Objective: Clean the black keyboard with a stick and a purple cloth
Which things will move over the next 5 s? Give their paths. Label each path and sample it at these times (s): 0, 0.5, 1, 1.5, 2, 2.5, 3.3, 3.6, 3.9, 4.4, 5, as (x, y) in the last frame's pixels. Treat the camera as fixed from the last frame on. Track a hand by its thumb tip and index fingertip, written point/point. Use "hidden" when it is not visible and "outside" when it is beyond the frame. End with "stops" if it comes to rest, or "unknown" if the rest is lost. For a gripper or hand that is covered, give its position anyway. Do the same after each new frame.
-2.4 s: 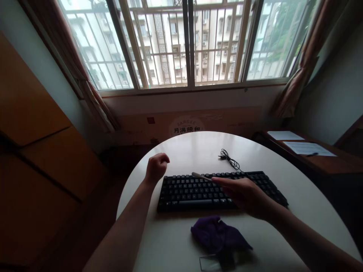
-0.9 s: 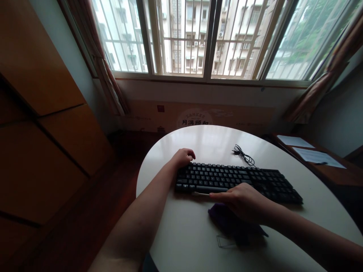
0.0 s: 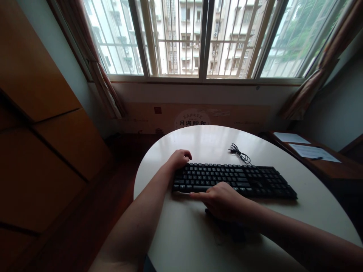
thin cleaning stick with brush head: (189, 194) (222, 196) (216, 195) (192, 195) (210, 196) (245, 198) (294, 205) (318, 197) (340, 190) (259, 133) (228, 155)
left hand: (186, 159)/(192, 160) (187, 159)/(191, 160) (186, 158)/(191, 160) (187, 159)/(192, 160) (186, 159)/(192, 160) (187, 158)/(191, 159) (186, 157)/(190, 158) (186, 157)/(190, 158) (186, 157)/(190, 158) (187, 156)/(191, 158) (176, 151)/(177, 152)
right hand: (206, 200)/(191, 195) (242, 203)/(225, 198) (234, 200)/(220, 197) (211, 202)/(195, 197) (229, 202)/(213, 197) (265, 209)/(249, 199) (314, 217)/(296, 206) unknown

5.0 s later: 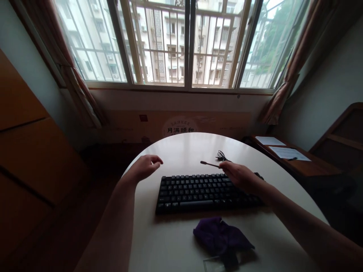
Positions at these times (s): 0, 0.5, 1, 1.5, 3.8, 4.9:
thin cleaning stick with brush head: (216, 165) (177, 169) (172, 172) (176, 174) (259, 168) (182, 171)
left hand: (160, 164)/(162, 166) (164, 184)/(160, 184) (166, 184)/(156, 187) (168, 180)/(156, 186) stops
right hand: (224, 169)/(219, 167) (181, 168)/(176, 169) (178, 171)/(173, 173) (184, 172)/(179, 175) (266, 168)/(264, 167) (190, 169)/(186, 170)

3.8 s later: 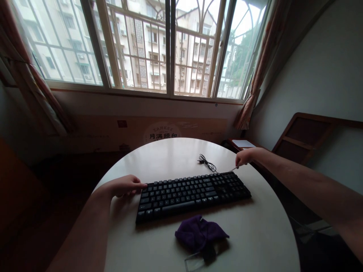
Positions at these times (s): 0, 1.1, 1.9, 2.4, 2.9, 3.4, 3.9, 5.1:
thin cleaning stick with brush head: (234, 168) (165, 178) (212, 158) (188, 170) (188, 176) (180, 172) (126, 183) (119, 199)
left hand: (149, 187)/(137, 193) (149, 189)/(137, 194) (148, 189)/(137, 193) (166, 164)/(165, 167) (184, 173)/(186, 172) (172, 159)/(173, 164) (141, 164)/(139, 174) (132, 177)/(129, 186)
right hand: (239, 168)/(238, 168) (172, 175)/(168, 177) (218, 157)/(213, 159) (197, 178)/(192, 161) (198, 186)/(197, 186) (201, 187)/(194, 185) (227, 166)/(223, 163) (230, 165)/(226, 162)

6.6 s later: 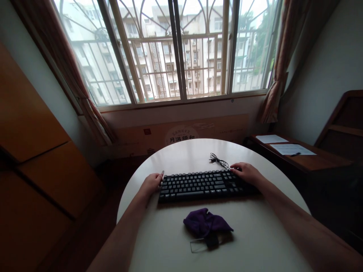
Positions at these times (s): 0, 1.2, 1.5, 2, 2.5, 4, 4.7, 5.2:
thin cleaning stick with brush head: (155, 187) (149, 207) (146, 215) (133, 223) (153, 189) (154, 211) (165, 188) (188, 166)
left hand: (164, 173)/(162, 182) (164, 188)/(159, 196) (162, 197)/(153, 205) (155, 207)/(148, 212) (161, 178)/(159, 182) (159, 207)/(157, 216) (172, 169)/(168, 177) (182, 156)/(183, 160)

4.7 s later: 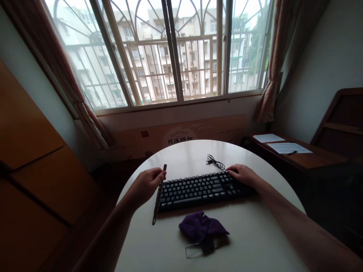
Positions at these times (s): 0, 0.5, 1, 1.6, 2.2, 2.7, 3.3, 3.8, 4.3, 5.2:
thin cleaning stick with brush head: (159, 193) (184, 169) (196, 178) (221, 163) (229, 174) (230, 177) (248, 200) (232, 173) (228, 174) (254, 210)
left hand: (166, 173)/(163, 182) (177, 160)/(178, 163) (194, 172)/(194, 176) (191, 175)/(187, 185) (196, 185)/(196, 176) stops
right hand: (228, 172)/(226, 171) (226, 170)/(224, 170) (210, 188)/(204, 174) (226, 171)/(220, 162) (234, 178)/(228, 174) (235, 184)/(229, 178) (261, 211)/(248, 205) (237, 180)/(230, 177) (234, 181)/(228, 179) (269, 219)/(253, 214)

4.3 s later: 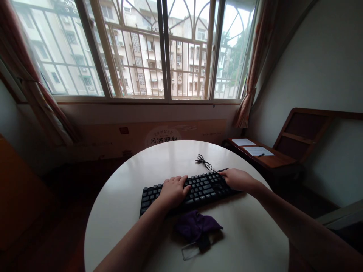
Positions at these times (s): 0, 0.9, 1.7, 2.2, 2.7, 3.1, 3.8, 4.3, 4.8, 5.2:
thin cleaning stick with brush head: (219, 173) (244, 204) (218, 172) (237, 196) (208, 171) (209, 177) (225, 194) (206, 174) (219, 195) (219, 177)
right hand: (225, 179)/(218, 178) (257, 210)/(243, 208) (223, 178)/(218, 176) (249, 203)/(236, 199) (214, 177)/(207, 171) (214, 185)/(207, 180) (236, 199)/(224, 195) (211, 180)/(207, 179) (231, 205)/(218, 197) (229, 186)/(218, 179)

